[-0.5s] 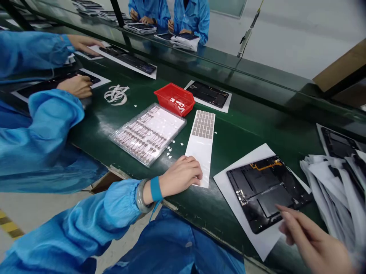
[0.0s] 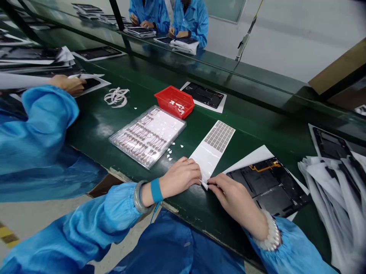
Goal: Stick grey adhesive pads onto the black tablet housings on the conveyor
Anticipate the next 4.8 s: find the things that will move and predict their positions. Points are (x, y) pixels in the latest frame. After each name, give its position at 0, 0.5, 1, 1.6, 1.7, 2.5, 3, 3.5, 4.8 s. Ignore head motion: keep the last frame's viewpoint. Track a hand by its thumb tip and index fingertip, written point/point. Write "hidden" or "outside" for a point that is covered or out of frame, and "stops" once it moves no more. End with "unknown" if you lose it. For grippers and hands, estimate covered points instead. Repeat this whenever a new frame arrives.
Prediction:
white sheet of grey adhesive pads: (210, 152) (209, 150) (205, 147) (203, 152) stops
small grey adhesive pad: hidden hidden (241, 186) (246, 197) (245, 193) (239, 193) stops
left hand: (202, 182)/(199, 180) (205, 177)/(200, 178) (224, 194)/(222, 180) (249, 198)/(243, 202) (247, 197)/(242, 196) (236, 193)/(238, 194) (233, 195)/(242, 192) (240, 198)/(242, 195) (240, 205)/(242, 192)
right hand: (212, 185)/(207, 185) (206, 179)/(207, 183) (242, 183)/(241, 189) (254, 193)/(252, 198) (253, 190)/(253, 197) (246, 188)/(246, 195) (248, 187)/(248, 194) (258, 183)/(253, 181) (256, 184)/(252, 183)

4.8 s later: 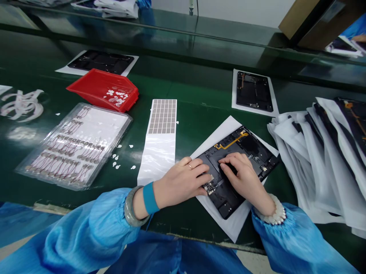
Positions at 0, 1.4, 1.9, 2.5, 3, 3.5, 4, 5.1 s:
black tablet housing on white liner: (236, 169) (236, 169) (236, 169) (236, 169) (236, 169) (236, 169) (236, 169) (226, 171)
small coin motor with wires: hidden hidden hidden (111, 183) (105, 180) (135, 169) (214, 195) hidden
left hand: (207, 193)/(208, 179) (90, 144)/(100, 144) (67, 176)/(85, 171) (105, 190)/(112, 180) (101, 187)/(109, 179) (102, 157)/(114, 157) (204, 198)/(209, 196) (205, 203)/(216, 201)

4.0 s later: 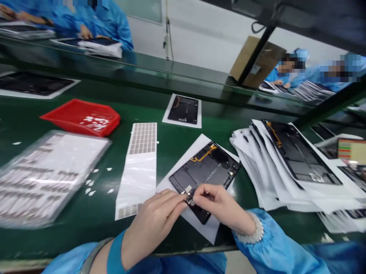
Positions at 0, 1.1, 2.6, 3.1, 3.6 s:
black tablet housing on white liner: (205, 178) (203, 179) (197, 110) stops
black tablet housing on white liner: (184, 110) (184, 110) (156, 104) (203, 151) (205, 170)
left hand: (183, 203)/(188, 202) (186, 212)/(196, 209) unknown
right hand: (196, 193)/(199, 200) (231, 158)/(231, 156) (168, 103)/(172, 102) (219, 160)/(218, 154) (199, 206)/(200, 201)

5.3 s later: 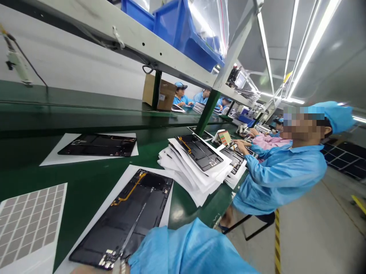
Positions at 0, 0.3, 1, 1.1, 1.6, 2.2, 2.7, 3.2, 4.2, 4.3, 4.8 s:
white sheet of grey adhesive pads: (23, 255) (16, 265) outside stops
small grey adhesive pad: hidden outside outside (102, 253) (101, 256) (100, 257) (99, 255) (95, 266) stops

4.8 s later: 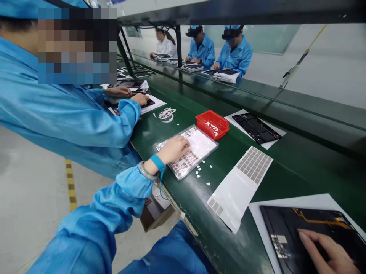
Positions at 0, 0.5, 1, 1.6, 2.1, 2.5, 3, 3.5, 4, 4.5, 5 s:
black tablet housing on white liner: (315, 242) (315, 242) (315, 242) (315, 242) (315, 242) (315, 242) (315, 242) (297, 245) (297, 245) (313, 255) (317, 256)
small coin motor with wires: hidden hidden (208, 196) (207, 188) (209, 181) (227, 187) (290, 264) hidden hidden hidden hidden
left hand: (191, 148)/(189, 148) (192, 143)/(191, 147) (205, 197)/(207, 205) (204, 196)/(209, 199) (207, 183)/(212, 182) (203, 159)/(210, 156) (294, 264)/(280, 266) outside outside (269, 232)/(268, 229) (265, 238)/(264, 230)

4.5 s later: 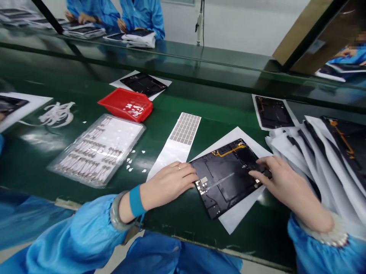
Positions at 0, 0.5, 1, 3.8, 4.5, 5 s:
black tablet housing on white liner: (230, 176) (231, 174) (232, 175) (121, 96) stops
left hand: (197, 183)/(199, 179) (201, 186)/(201, 180) (200, 186)/(202, 181) (152, 181)/(151, 169) (154, 178)/(159, 163) (152, 177)/(160, 174)
right hand: (250, 173)/(255, 167) (227, 173)/(228, 176) (253, 150)/(257, 150) (229, 205)/(228, 197) (176, 180)/(176, 176) (175, 187)/(183, 165)

